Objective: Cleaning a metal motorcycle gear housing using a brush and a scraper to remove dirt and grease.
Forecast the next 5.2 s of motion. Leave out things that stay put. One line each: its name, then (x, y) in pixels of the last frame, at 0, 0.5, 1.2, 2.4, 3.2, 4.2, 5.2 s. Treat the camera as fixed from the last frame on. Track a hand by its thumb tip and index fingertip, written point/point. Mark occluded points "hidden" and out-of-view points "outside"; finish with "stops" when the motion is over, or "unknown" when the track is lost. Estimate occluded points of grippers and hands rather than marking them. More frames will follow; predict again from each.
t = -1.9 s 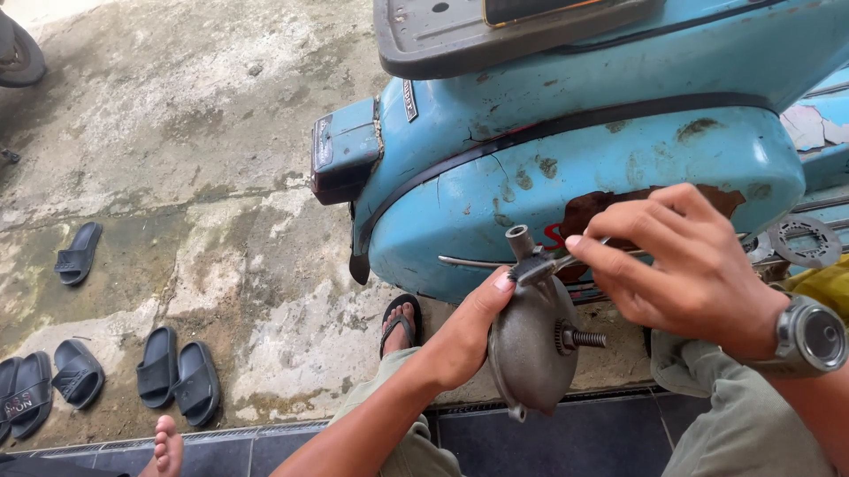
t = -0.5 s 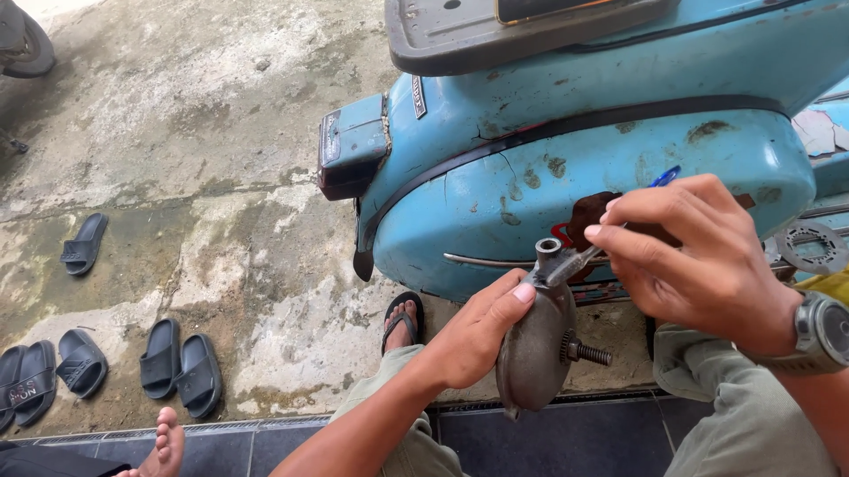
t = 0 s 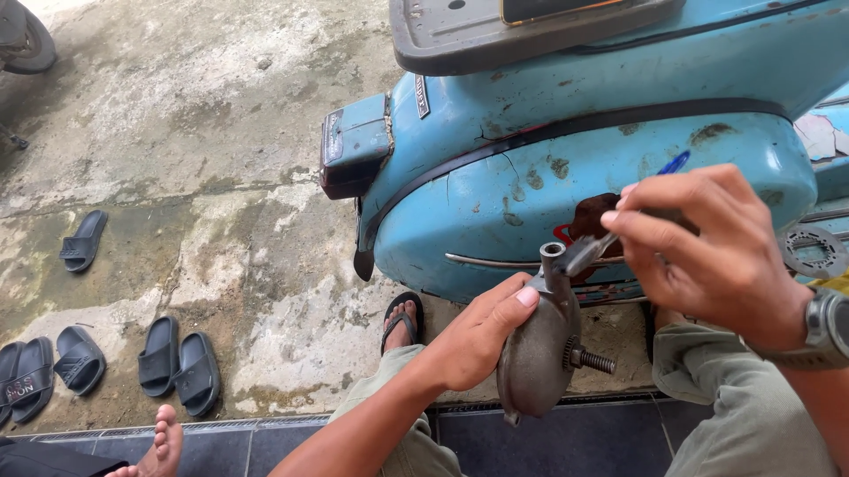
round metal gear housing: (539, 347) (541, 348) (558, 341) (597, 309) (597, 295) (579, 295) (519, 272)
blue-handled toothbrush: (614, 228) (614, 221) (609, 230) (666, 217) (683, 229) (640, 231) (560, 304)
left hand: (531, 287)/(541, 316) (533, 288)/(548, 317) (535, 294)/(566, 307) (531, 266)/(572, 253) (572, 293)/(569, 243) (563, 319)/(552, 289) (527, 323)/(518, 316)
right hand: (620, 230)/(611, 222) (621, 224)/(613, 216) (628, 226)/(615, 219) (623, 255)/(655, 247) (623, 265)/(683, 262) (669, 257)/(641, 190) (589, 327)/(574, 303)

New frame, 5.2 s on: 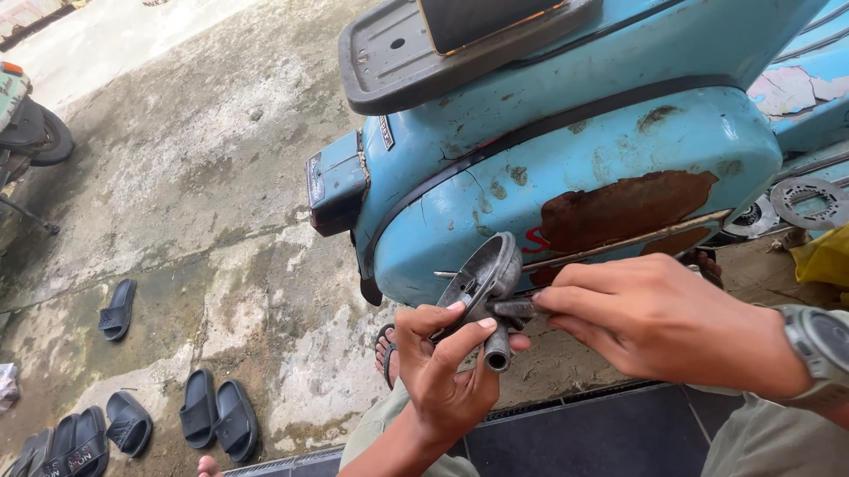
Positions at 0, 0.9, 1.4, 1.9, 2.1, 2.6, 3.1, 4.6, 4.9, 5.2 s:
right hand: (558, 325)/(541, 304) (554, 323)/(536, 300) (567, 315)/(549, 295) (560, 315)/(552, 301) (562, 314)/(559, 304) (565, 312)/(563, 300) (553, 313)/(529, 295) (551, 324)/(540, 310) (546, 324)/(543, 310) (541, 319)/(539, 305)

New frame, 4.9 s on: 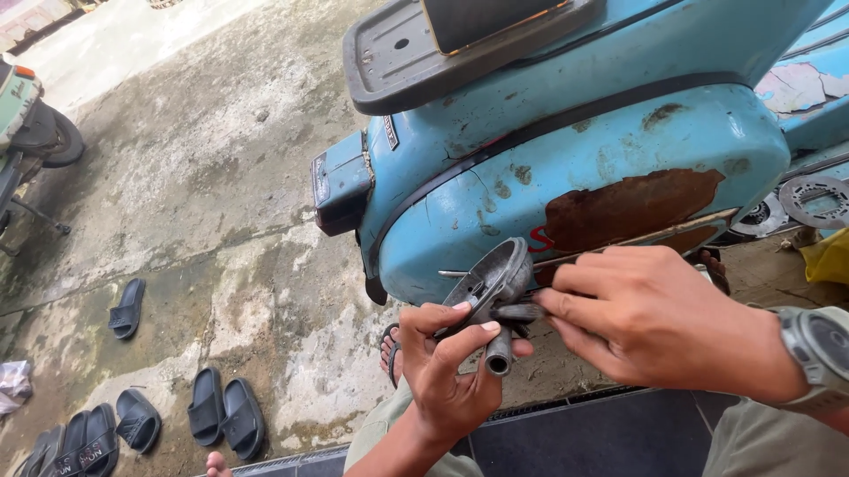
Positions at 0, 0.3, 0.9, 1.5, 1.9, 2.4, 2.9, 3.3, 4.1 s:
round metal gear housing: (495, 285) (491, 282) (483, 281) (477, 281) (478, 282) (483, 282) (485, 292) (493, 290) (498, 301)
blue-handled toothbrush: (531, 313) (528, 307) (525, 303) (516, 304) (541, 304) (523, 304) (561, 295) (559, 241) (529, 278)
left hand: (503, 331)/(491, 329) (510, 329)/(489, 327) (506, 329)/(479, 326) (499, 328)/(473, 323) (499, 325)/(472, 324) (501, 330)/(478, 326) (481, 334)/(451, 318) (458, 324)/(434, 309) (476, 333)/(452, 314)
right hand: (548, 321)/(546, 307) (543, 316)/(541, 302) (535, 307)/(531, 287) (548, 319)/(517, 283) (567, 307)/(575, 308) (550, 310)/(530, 288) (587, 297)/(588, 293) (588, 256)/(550, 211) (559, 280)/(522, 257)

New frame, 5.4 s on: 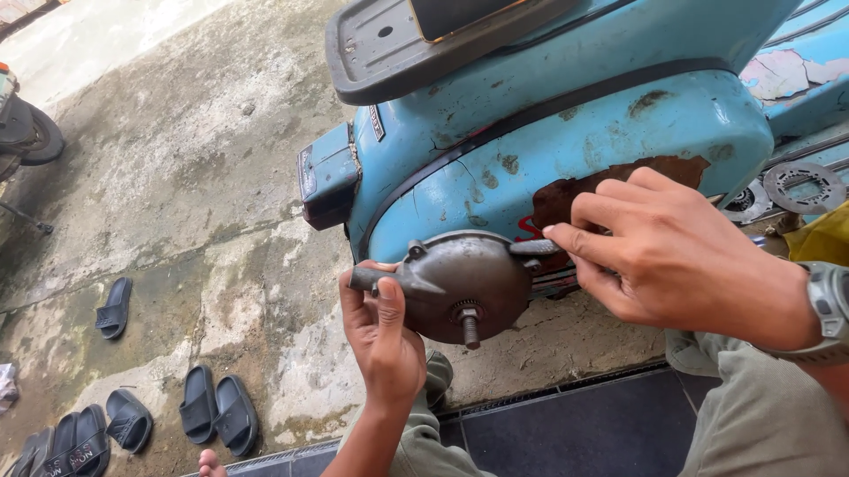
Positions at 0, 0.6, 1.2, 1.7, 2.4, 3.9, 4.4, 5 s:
round metal gear housing: (462, 288) (451, 284) (448, 280) (450, 273) (452, 273) (441, 261) stops
blue-handled toothbrush: (550, 246) (568, 254) (551, 251) (552, 252) (577, 232) (532, 262) (563, 263) (565, 259)
left hand: (386, 286)/(387, 277) (368, 281)/(374, 273) (351, 273)/(372, 274) (355, 266)/(383, 252) (357, 265)/(391, 253) (349, 266)/(376, 254) stops
right hand: (570, 258)/(550, 232) (580, 261)/(568, 247) (569, 259)/(545, 237) (575, 259)/(540, 233) (605, 257)/(533, 249) (566, 266)/(532, 249) (589, 269)/(529, 261) (595, 269)/(528, 258)

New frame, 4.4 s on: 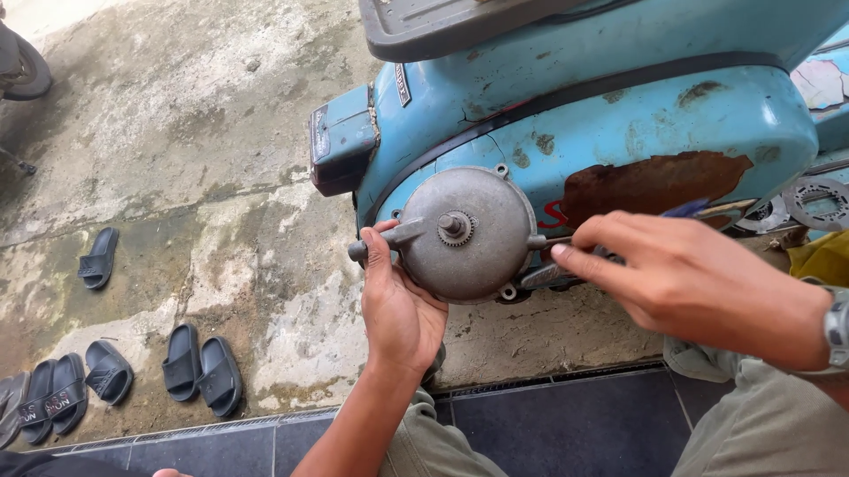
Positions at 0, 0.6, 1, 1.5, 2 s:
round metal gear housing: (463, 235) (463, 236) (465, 235) (470, 235) (485, 238)
blue-handled toothbrush: (597, 254) (599, 250) (602, 234) (603, 239) (598, 246)
left hand: (362, 234)/(396, 226) (363, 234)/(397, 226) (366, 237)/(399, 227) (375, 237)/(401, 227) (410, 237)/(420, 231)
right hand: (622, 264)/(562, 249) (628, 264)/(561, 245) (629, 247)/(577, 224) (617, 257)/(564, 235) (613, 266)/(557, 251)

